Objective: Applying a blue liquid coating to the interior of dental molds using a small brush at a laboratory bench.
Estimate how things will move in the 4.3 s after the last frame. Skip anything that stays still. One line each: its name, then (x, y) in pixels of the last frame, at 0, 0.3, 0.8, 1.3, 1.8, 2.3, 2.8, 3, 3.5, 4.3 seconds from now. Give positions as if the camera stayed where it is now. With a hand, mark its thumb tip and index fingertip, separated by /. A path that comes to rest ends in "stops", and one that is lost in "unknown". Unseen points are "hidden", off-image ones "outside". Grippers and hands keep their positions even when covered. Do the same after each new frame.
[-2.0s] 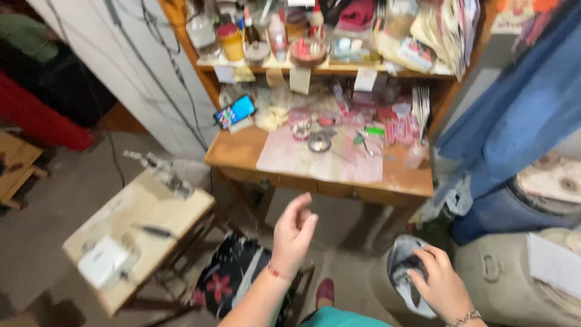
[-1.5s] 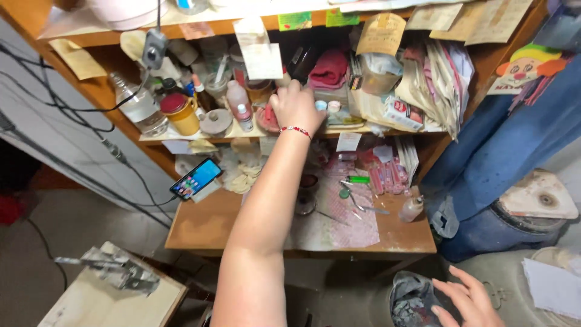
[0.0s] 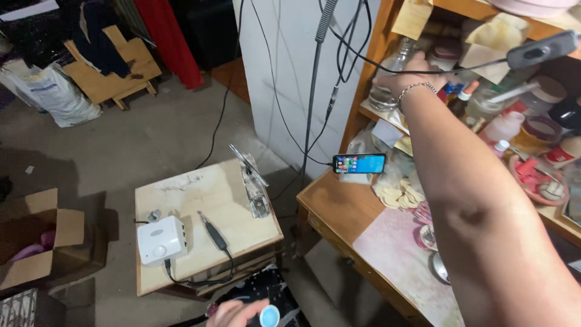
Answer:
small blue bottle cap: (270, 316) (271, 318) (344, 297) outside outside outside (428, 319) (340, 313) (252, 321) outside
clear glass bottle: (389, 82) (385, 84) (407, 219) outside outside (541, 326) (450, 282) (384, 187) (381, 83) hidden
left hand: (276, 324)/(269, 299) (280, 326)/(270, 303) (343, 310)/(343, 282) outside/(449, 323) outside outside/(467, 317) outside/(427, 298) (339, 323)/(340, 292) outside/(249, 303) outside
right hand: (372, 82)/(417, 60) (366, 79)/(412, 64) (393, 235)/(432, 193) outside/(505, 317) outside outside/(520, 314) (436, 319)/(448, 254) (373, 197)/(393, 141) (370, 84)/(408, 44) outside

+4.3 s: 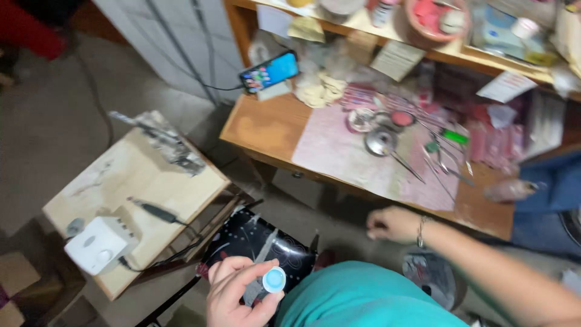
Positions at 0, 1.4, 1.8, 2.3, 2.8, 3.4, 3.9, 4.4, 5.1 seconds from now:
small blue bottle cap: (273, 279) (380, 279) (375, 279) (377, 270) (399, 274) (421, 284) (465, 321) outside outside
wooden desk drawer: hidden (407, 238) (407, 238) (407, 238) (407, 238) (414, 221) hidden hidden hidden
small blue-handled paintbrush: hidden hidden hidden hidden hidden hidden (477, 319) outside outside
left hand: (282, 287)/(275, 260) (372, 291)/(377, 270) (369, 291)/(371, 271) (369, 283)/(375, 261) (390, 286)/(395, 266) (413, 293)/(412, 275) (446, 325)/(457, 307) outside outside
right hand: (370, 233)/(372, 222) (371, 246)/(368, 245) (367, 247)/(370, 250) (374, 255)/(377, 251) (367, 239)/(370, 226) (427, 268)/(416, 239) outside outside outside

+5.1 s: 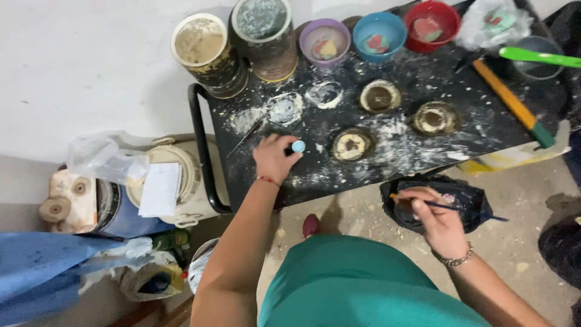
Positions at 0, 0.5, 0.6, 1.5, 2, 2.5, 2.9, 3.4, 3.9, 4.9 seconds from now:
small blue-handled paintbrush: (447, 207) (393, 177) (396, 174) (373, 144) (366, 149) (326, 183) (361, 166) (353, 162) (345, 150) (349, 148)
brass dental flask with plaster mold: (352, 145) (352, 145) (352, 145) (352, 145) (350, 149) (279, 179) (279, 188) (260, 202) (265, 187) (262, 173)
left hand: (299, 151)/(297, 142) (261, 172)/(263, 162) (282, 201)/(286, 180) (205, 294)/(199, 288) (254, 237)/(234, 211) (248, 180)/(284, 147) (244, 180)/(282, 160) (232, 190)/(260, 166) (242, 182)/(267, 165) (263, 169)/(245, 157)
right hand: (415, 200)/(399, 197) (364, 174)/(356, 163) (365, 166)/(360, 156) (353, 152)/(346, 135) (353, 175)/(352, 137) (307, 199)/(304, 158) (341, 164)/(343, 157) (330, 165)/(327, 159) (331, 151)/(327, 148) (328, 149)/(327, 143)

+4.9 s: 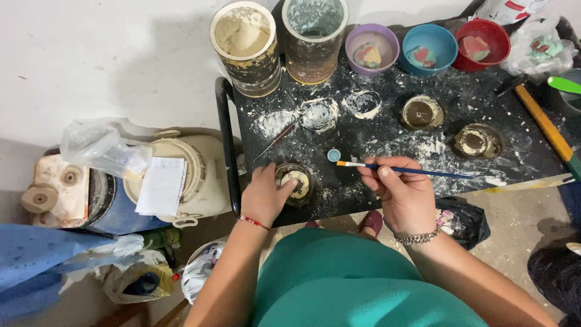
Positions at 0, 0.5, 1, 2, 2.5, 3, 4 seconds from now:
small blue-handled paintbrush: (406, 170) (405, 197) (412, 182) (309, 182) (340, 186) (379, 162) (365, 161)
brass dental flask with plaster mold: (293, 184) (285, 183) (285, 183) (300, 202) (326, 201) (302, 192) (298, 194)
left hand: (296, 181)/(274, 165) (350, 198)/(349, 192) (362, 204)/(352, 170) (267, 192)/(300, 177) (285, 192)/(318, 217) (274, 201)/(293, 161) (271, 183)/(315, 178)
right hand: (380, 169)/(379, 162) (373, 200)/(378, 189) (384, 180)/(388, 181) (317, 189)/(309, 174) (347, 192)/(339, 173) (362, 159)/(345, 153) (345, 157)/(345, 159)

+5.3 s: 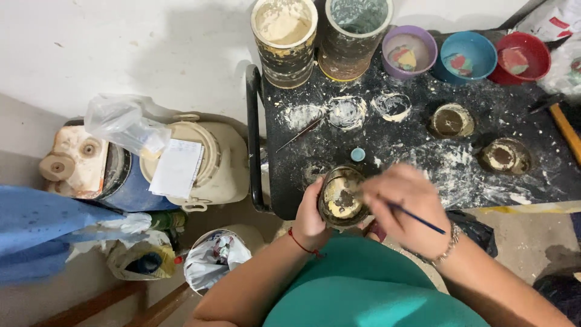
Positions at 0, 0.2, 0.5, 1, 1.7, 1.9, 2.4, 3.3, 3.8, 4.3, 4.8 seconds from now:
small blue-handled paintbrush: (396, 207) (398, 202) (405, 219) (430, 169) (415, 177) (385, 205) (396, 222) (398, 220) (404, 210) (406, 237) (407, 230)
brass dental flask with plaster mold: (343, 197) (344, 196) (342, 195) (333, 190) (335, 193) (340, 194) (341, 195) stops
left hand: (320, 174)/(344, 176) (321, 176)/(345, 176) (323, 174)/(347, 172) (311, 172)/(340, 172) (311, 175)/(338, 172) (319, 176)/(338, 169) (321, 177)/(341, 164) (325, 182)/(346, 169) (324, 180)/(345, 171) (324, 183)/(345, 177) (322, 180)/(345, 176)
right hand: (364, 205)/(359, 209) (369, 204)/(365, 210) (369, 211)/(365, 214) (398, 166)/(392, 162) (387, 170)/(381, 165) (367, 192)/(358, 189) (371, 214)/(372, 222) (380, 214)/(377, 222) (377, 209)/(373, 216) (371, 227)/(362, 229) (382, 218)/(379, 226)

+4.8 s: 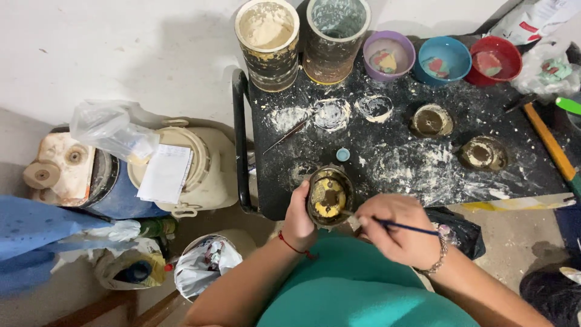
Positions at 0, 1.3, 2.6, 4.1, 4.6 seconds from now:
small blue-handled paintbrush: (389, 223) (369, 220) (393, 164) (395, 187) (354, 181)
brass dental flask with plaster mold: (330, 196) (326, 197) (318, 183) (318, 181) (324, 185)
left hand: (308, 180)/(330, 175) (308, 177)/(333, 177) (320, 204)/(301, 158) (336, 206)/(305, 159) (343, 215)/(309, 163)
right hand: (364, 214)/(362, 221) (341, 219)/(336, 223) (372, 160)/(365, 156) (371, 183)/(365, 186) (331, 220)/(334, 173)

